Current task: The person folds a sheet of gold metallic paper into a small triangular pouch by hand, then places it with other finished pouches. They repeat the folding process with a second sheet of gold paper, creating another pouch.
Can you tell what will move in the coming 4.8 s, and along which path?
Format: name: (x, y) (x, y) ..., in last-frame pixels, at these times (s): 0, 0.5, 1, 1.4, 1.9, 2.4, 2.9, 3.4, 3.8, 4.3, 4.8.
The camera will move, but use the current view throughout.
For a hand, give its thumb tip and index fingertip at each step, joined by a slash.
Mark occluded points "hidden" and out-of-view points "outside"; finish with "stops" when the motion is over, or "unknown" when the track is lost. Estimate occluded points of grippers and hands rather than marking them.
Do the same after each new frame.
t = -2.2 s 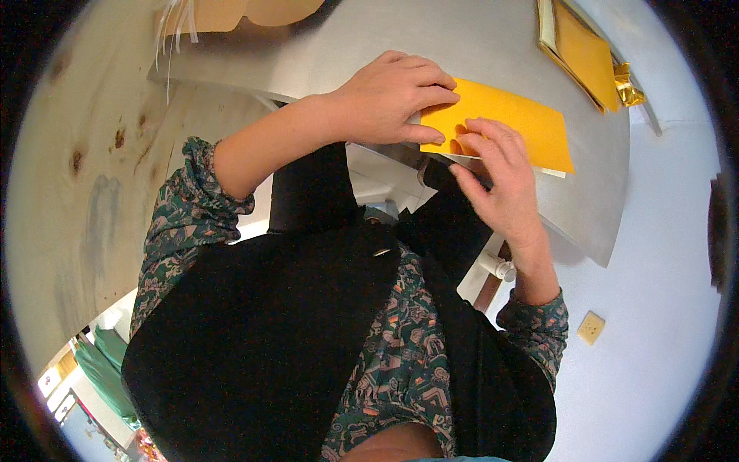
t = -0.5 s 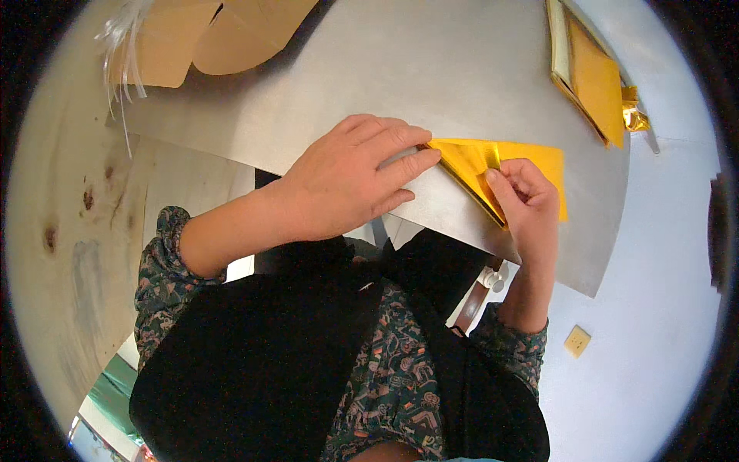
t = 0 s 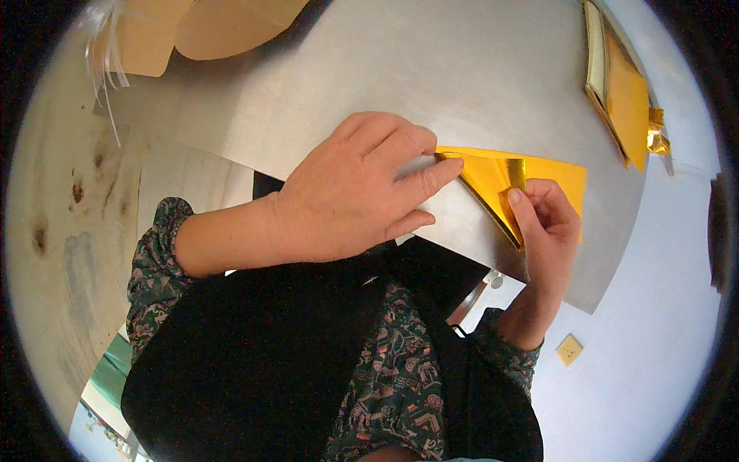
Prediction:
gold metallic paper sheet: (515, 185) (506, 185) (511, 185) (510, 187) (517, 182) (512, 183) (513, 186) (530, 184) (525, 177) (531, 182) (522, 176)
left hand: (410, 217)/(456, 165) (408, 227)/(452, 170) (410, 230)/(454, 170) (402, 225)/(449, 167) (402, 220)/(444, 160) (401, 221)/(439, 160) (416, 211)/(451, 162) (423, 166)/(447, 136) (422, 159)/(447, 129) (440, 189)/(480, 155) (453, 250)/(493, 202)
right hand: (509, 192)/(513, 190) (513, 194)/(518, 194) (515, 196)/(520, 196) (510, 195)/(516, 193) (509, 190)/(518, 191) (507, 188)/(514, 190) (512, 184)/(523, 183) (466, 193)/(462, 152) (504, 247)/(502, 202) (505, 251)/(504, 209) (504, 254)/(505, 209)

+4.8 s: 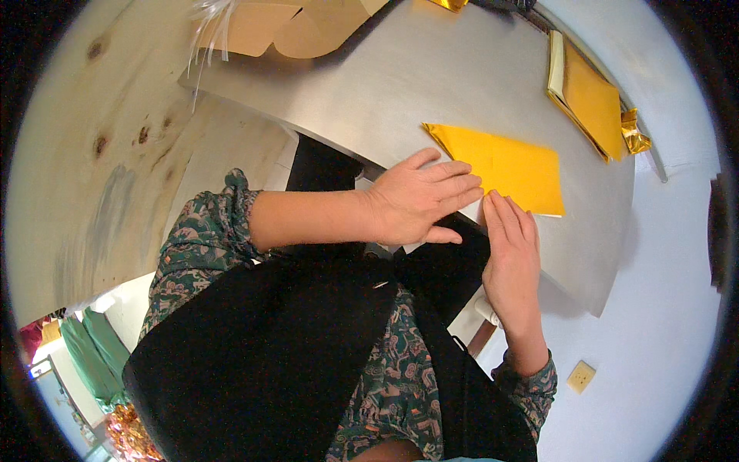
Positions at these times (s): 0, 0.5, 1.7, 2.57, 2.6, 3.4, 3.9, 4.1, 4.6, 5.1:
gold metallic paper sheet: (502, 167) (504, 171) (506, 165) (492, 125) (488, 124) (472, 169) (468, 170) (477, 163) (481, 159) (481, 158)
left hand: (450, 238)/(480, 190) (423, 201)/(439, 145) (404, 182)/(432, 146) (431, 224)/(462, 191) (439, 230)/(472, 199) (416, 177)/(427, 158) (400, 171)/(413, 147) (399, 169)/(414, 142) (401, 185)/(430, 152) (401, 191)/(433, 151)
right hand: (498, 243)/(491, 198) (505, 244)/(496, 200) (501, 234)/(494, 197) (512, 174)/(510, 170) (511, 169)/(510, 166) (470, 225)/(490, 177) (463, 213)/(488, 184) (476, 203)/(487, 193) (492, 195)/(496, 197) (493, 195)/(494, 200)

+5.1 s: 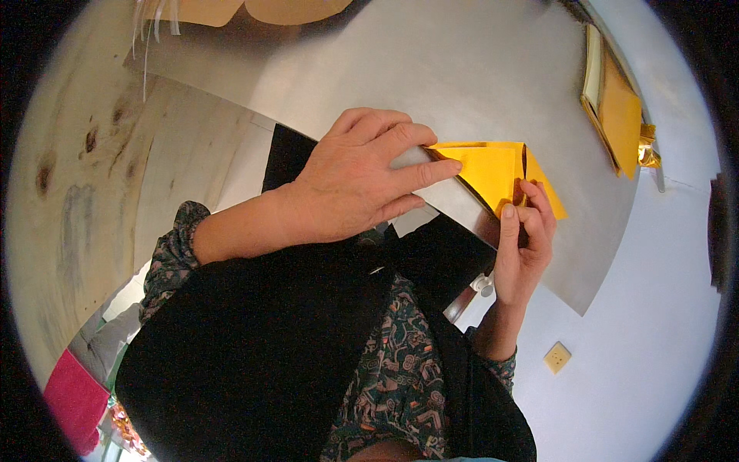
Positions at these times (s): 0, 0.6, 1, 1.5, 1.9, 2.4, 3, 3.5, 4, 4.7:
left hand: (408, 203)/(454, 165) (401, 200)/(438, 161) (394, 208)/(443, 162) (392, 211)/(443, 160) (387, 207)/(439, 157) (381, 201)/(427, 158) (385, 206)/(436, 156) (388, 206)/(436, 155) (389, 199)/(433, 153) (466, 268)/(494, 214)

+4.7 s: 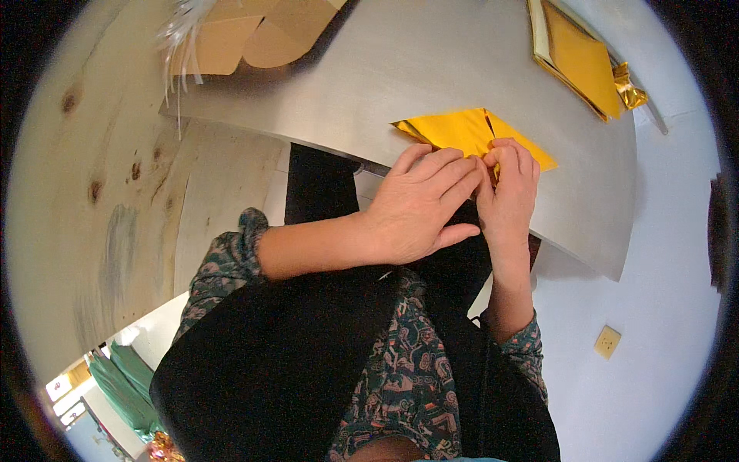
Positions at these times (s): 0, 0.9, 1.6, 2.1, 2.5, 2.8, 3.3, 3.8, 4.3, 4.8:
gold metallic paper sheet: (471, 133) (471, 135) (479, 138) (470, 164) (500, 165) (481, 155) (487, 155) (489, 144) stops
left hand: (468, 234)/(477, 173) (405, 202)/(415, 147) (415, 194)/(436, 149) (403, 180)/(418, 169) (435, 135)/(447, 123) (441, 119)/(446, 100) (457, 164)/(469, 137) (456, 175)/(470, 141) (453, 203)/(464, 159) (453, 230)/(471, 180)
right hand: (476, 161)/(491, 160) (477, 162)/(493, 162) (492, 175)/(503, 165) (483, 212)/(493, 186) (543, 176)/(545, 156) (521, 146)/(514, 124) (499, 192)/(500, 165) (514, 170)/(515, 153) (492, 128)/(501, 105) (491, 132)/(506, 111)

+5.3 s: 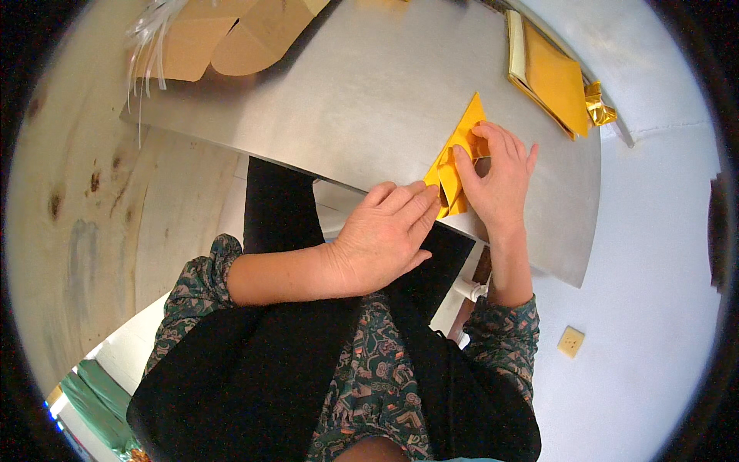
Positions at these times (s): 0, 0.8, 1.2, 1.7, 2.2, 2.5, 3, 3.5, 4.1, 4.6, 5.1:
left hand: (424, 254)/(434, 201) (425, 255)/(436, 201) (413, 167)/(429, 139) (443, 150)/(451, 136) (437, 151)/(465, 127) (433, 150)/(465, 125) (431, 146)/(464, 124) (431, 147)/(463, 123) (440, 154)/(460, 121) (439, 157)/(458, 120) (442, 159)/(453, 144)
right hand: (459, 151)/(477, 133) (456, 151)/(477, 131) (454, 150)/(474, 132) (454, 150)/(474, 130) (451, 158)/(475, 129) (445, 170)/(473, 133) (437, 217)/(448, 182) (476, 183)/(481, 152) (474, 158)/(482, 133) (454, 236)/(458, 206) (447, 228)/(465, 193)

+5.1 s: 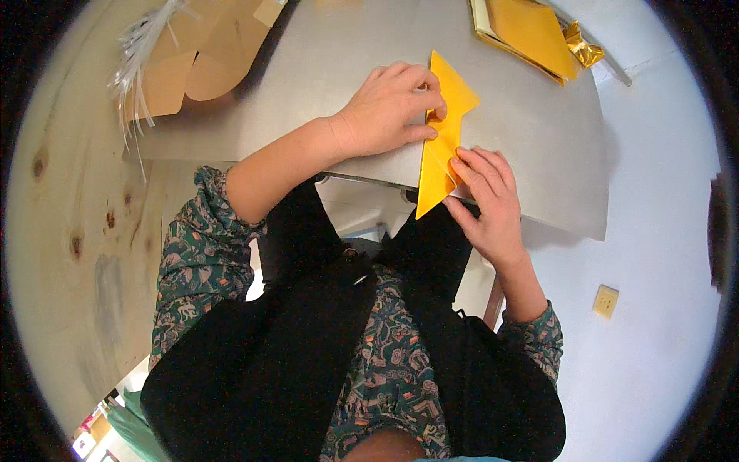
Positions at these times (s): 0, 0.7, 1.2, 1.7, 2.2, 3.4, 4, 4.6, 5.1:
gold metallic paper sheet: (445, 136) (445, 131) (447, 119) (449, 119) (448, 116) (445, 118) (454, 159) (473, 99) (425, 15)
left hand: (428, 131)/(434, 114) (413, 182)/(431, 150) (418, 157)/(420, 140) (421, 156)/(418, 144) (419, 147)/(421, 120) (421, 147)/(432, 128) (432, 193)/(438, 174) (460, 114)/(462, 111) (420, 22)/(424, 29)
right hand: (448, 199)/(456, 160) (443, 197)/(456, 159) (449, 181)/(457, 166) (450, 165)/(457, 165) (445, 159)/(457, 163) (462, 169)/(478, 164) (447, 209)/(438, 196) (476, 152)/(479, 148) (463, 39)/(460, 46)

